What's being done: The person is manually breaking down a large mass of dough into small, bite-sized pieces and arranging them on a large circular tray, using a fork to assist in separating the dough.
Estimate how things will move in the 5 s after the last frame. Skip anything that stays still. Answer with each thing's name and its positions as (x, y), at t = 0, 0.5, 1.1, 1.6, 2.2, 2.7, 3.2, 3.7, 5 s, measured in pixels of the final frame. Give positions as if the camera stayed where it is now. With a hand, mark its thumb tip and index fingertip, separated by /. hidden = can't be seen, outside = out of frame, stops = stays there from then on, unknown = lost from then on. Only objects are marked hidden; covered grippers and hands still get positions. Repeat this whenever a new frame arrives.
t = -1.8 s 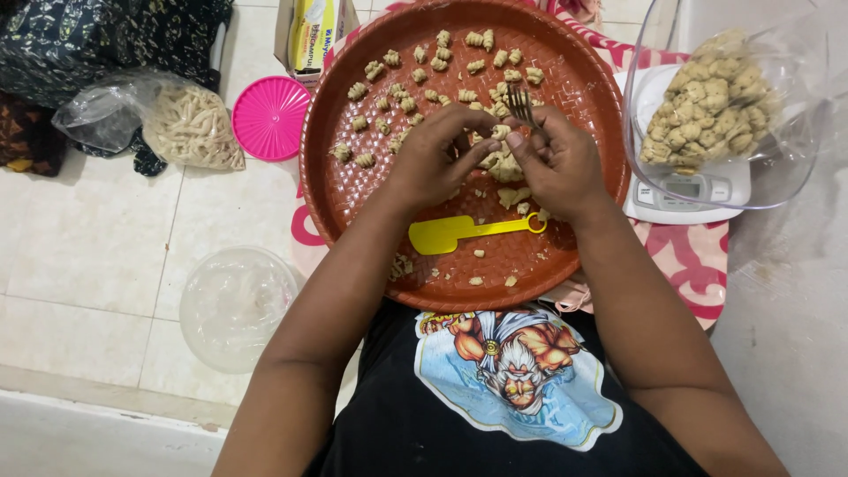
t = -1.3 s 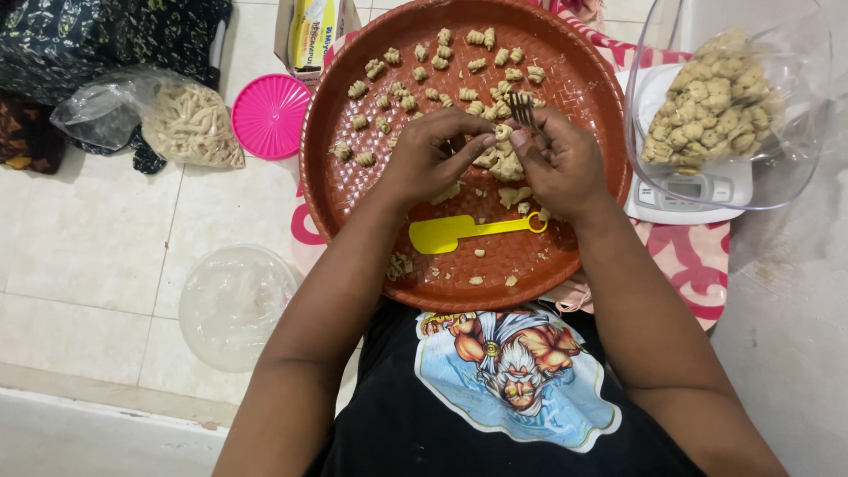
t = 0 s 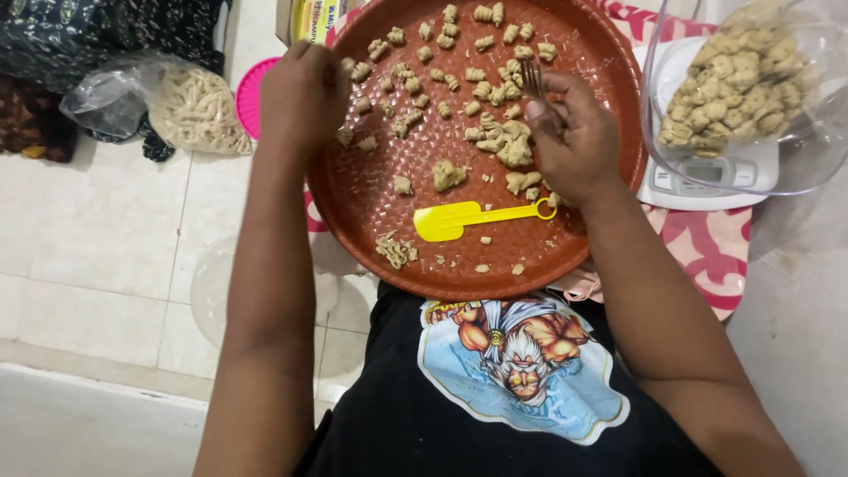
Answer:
metal fork: (541, 95) (537, 97) (546, 100) (545, 138) (538, 133) (537, 135) (539, 133) (552, 120) (540, 123)
small ridged dough piece: (403, 186) (403, 186) (403, 186) (403, 186) (403, 185) (403, 184) (439, 156) hidden (428, 73)
left hand: (332, 68)/(336, 71) (341, 95)/(349, 92) (447, 103)/(442, 106) (456, 106)/(458, 86) (464, 140)/(472, 122) (404, 190)/(402, 177) (429, 162)/(447, 151) (422, 60)/(426, 52) (446, 186)/(453, 156)
right hand: (531, 107)/(530, 90) (528, 115)/(527, 110) (540, 111)/(526, 114) (526, 111)/(535, 129) (536, 108)/(539, 48) (534, 109)/(539, 50) (525, 112)/(531, 57) (540, 102)/(535, 62) (517, 120)/(507, 103)

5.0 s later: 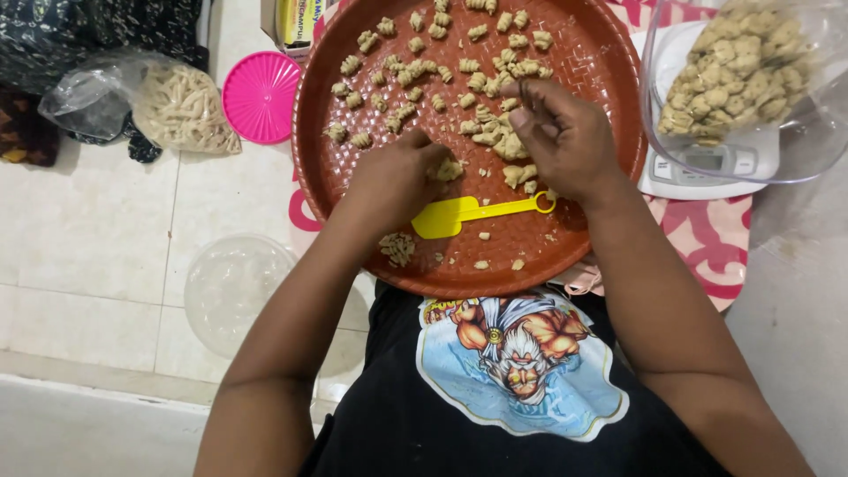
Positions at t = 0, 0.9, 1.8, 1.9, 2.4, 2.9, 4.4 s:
metal fork: (538, 117) hidden (581, 132) (580, 132) (582, 136) hidden (537, 125)
lump of dough: (448, 170) (455, 95) (473, 118) (472, 119) (473, 130) (441, 103) (486, 113)
left hand: (442, 184)/(448, 152) (463, 117)/(451, 88) (470, 130)/(484, 82) (468, 131)/(484, 86) (466, 130)/(483, 115) (448, 111)/(462, 101) (475, 131)/(482, 101)
right hand: (514, 115)/(503, 96) (528, 138)/(496, 118) (482, 141)/(507, 102) (476, 142)/(503, 104) (480, 143)/(503, 127) (492, 163)/(501, 141) (508, 120)/(502, 91)

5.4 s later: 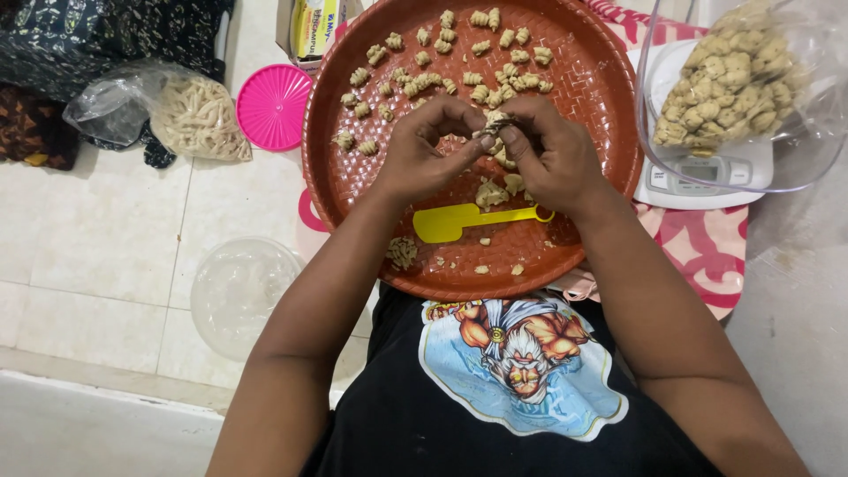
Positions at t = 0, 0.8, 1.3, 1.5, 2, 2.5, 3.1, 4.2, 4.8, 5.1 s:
metal fork: (519, 129) (520, 125) (515, 124) (521, 122) (525, 122) (529, 123) (530, 130) (523, 129) (518, 150) (517, 144)
lump of dough: (493, 121) (498, 114) (492, 113) (495, 111) (493, 107) (521, 81) (523, 86) (522, 94) (523, 120) (519, 109)
left hand: (488, 141)/(477, 123) (487, 133)/(494, 111) (480, 128)/(487, 118) (481, 122)/(487, 124) (481, 117)/(486, 109) (528, 96)/(567, 111) (529, 106)/(562, 110) (493, 97)/(569, 120) (504, 106)/(551, 118) (512, 112)/(539, 94)
right hand: (510, 133)/(504, 117) (509, 121)/(513, 108) (510, 126)/(497, 123) (509, 118)/(499, 111) (506, 121)/(518, 60) (519, 129)/(505, 97) (518, 132)/(495, 123) (524, 135)/(509, 160) (513, 156)/(505, 175) (517, 145)/(509, 176)

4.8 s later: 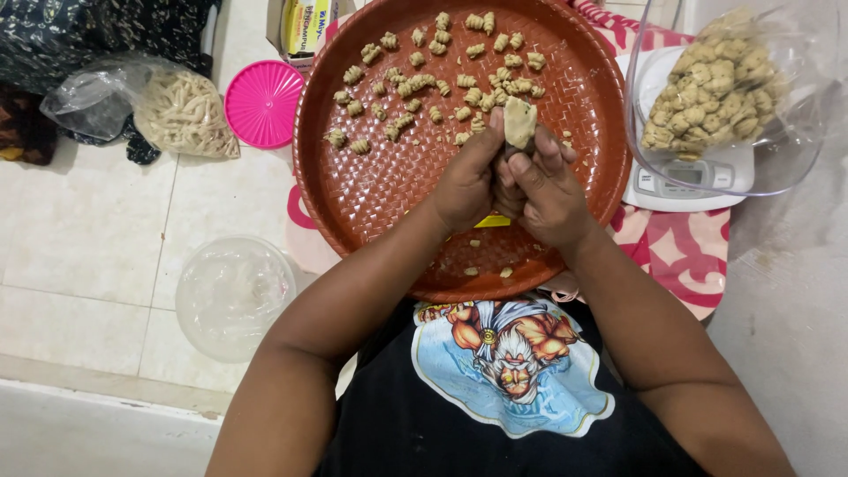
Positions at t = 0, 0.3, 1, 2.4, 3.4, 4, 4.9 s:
metal fork: (514, 151) (513, 145) (531, 128) (517, 146) (507, 143) (515, 136) (530, 130)
lump of dough: (519, 122) (515, 111) (529, 95) (522, 108) (513, 81) (531, 89) (548, 95)
left hand: (501, 107)/(547, 120) (509, 114)/(535, 97) (500, 114)/(510, 105) (512, 122)/(531, 92) (506, 104)/(522, 76) (518, 114)/(543, 127) (525, 133)/(542, 155)
right hand: (508, 157)/(500, 176) (513, 146)/(504, 177) (517, 134)/(505, 128) (522, 110)/(487, 94) (532, 67)/(506, 95) (554, 74)/(531, 99) (570, 56)/(526, 105)

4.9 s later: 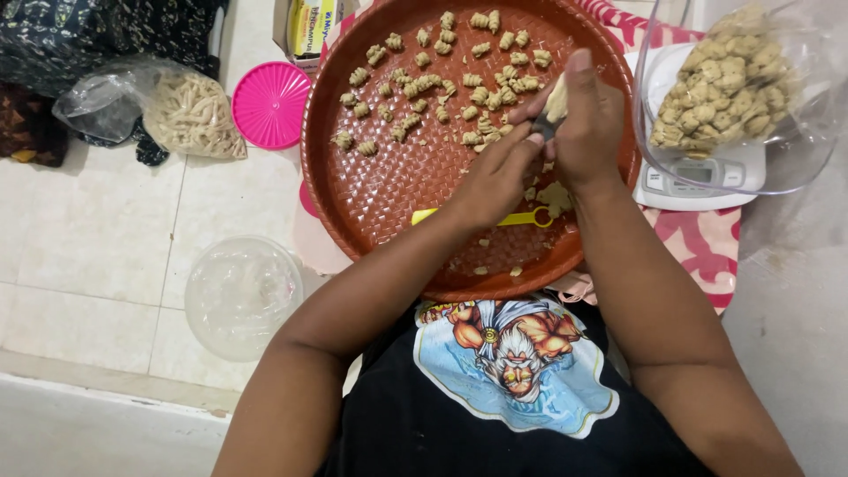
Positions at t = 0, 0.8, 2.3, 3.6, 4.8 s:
metal fork: (539, 133) (461, 113) (465, 117) (471, 115) (437, 83)
lump of dough: (558, 98) (482, 82) (488, 81) (503, 65) (474, 85)
left hand: (534, 136)/(551, 158) (456, 110)/(480, 117) (463, 116)/(487, 127) (466, 118)/(487, 128) (464, 95)/(467, 89)
right hand: (580, 59)/(536, 107) (452, 107)/(452, 40) (485, 71)/(494, 65) (503, 57)/(501, 53) (473, 101)/(478, 73)

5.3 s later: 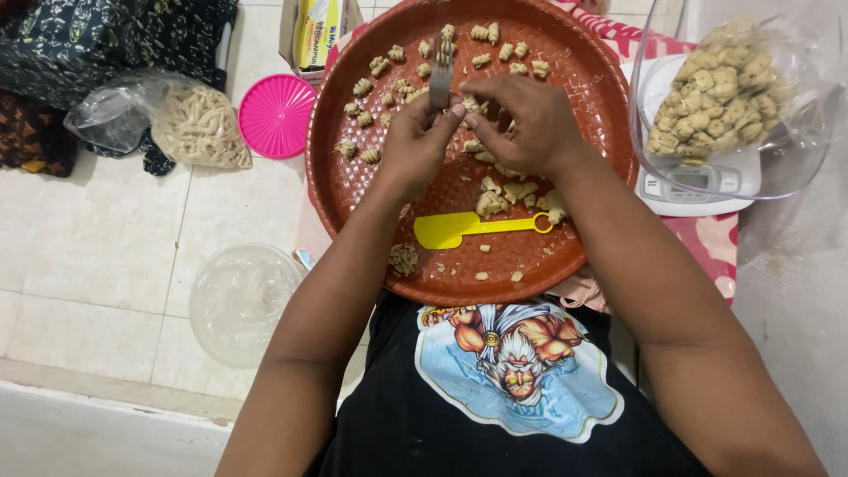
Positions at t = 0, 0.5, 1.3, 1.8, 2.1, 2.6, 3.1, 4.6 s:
metal fork: (439, 95) (447, 95) (435, 91) (434, 89) (441, 93) (445, 92) (434, 86) (423, 82)
lump of dough: (470, 105) (476, 112) (473, 98) (468, 95) (470, 94) (480, 93) (533, 43) (537, 44)
left hand: (461, 112)/(466, 105) (464, 118)/(467, 113) (464, 115)/(463, 104) (462, 109)/(461, 109) (462, 110)/(463, 116) (464, 113)/(473, 103) (452, 105)/(456, 94) (446, 100)/(448, 89)
right hand: (469, 117)/(465, 87) (482, 108)/(478, 87) (484, 101)/(482, 74) (476, 108)/(477, 98) (481, 107)/(479, 100) (491, 99)/(479, 88) (547, 49)/(567, 26) (479, 113)/(469, 90)

